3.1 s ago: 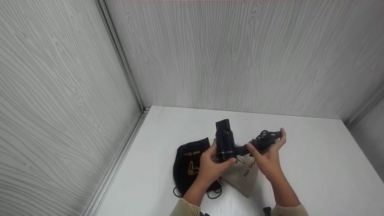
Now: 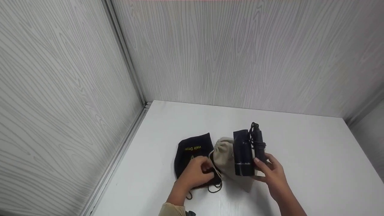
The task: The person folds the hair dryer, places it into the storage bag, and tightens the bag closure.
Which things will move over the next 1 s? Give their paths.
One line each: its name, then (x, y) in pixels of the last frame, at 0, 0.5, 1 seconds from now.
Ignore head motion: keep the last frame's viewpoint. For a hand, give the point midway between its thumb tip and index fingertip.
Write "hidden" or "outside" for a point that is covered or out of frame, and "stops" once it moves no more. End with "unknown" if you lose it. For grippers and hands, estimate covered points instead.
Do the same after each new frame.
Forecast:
left hand: (211, 167) (200, 181) (194, 161)

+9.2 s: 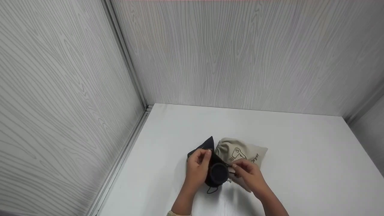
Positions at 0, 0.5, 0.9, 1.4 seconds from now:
black folding hair dryer: (218, 173) (219, 174) (217, 175) (211, 164)
black drawstring storage bag: (209, 158) (210, 159) (212, 161) (215, 168)
left hand: (209, 150) (210, 151) (211, 152) (199, 143)

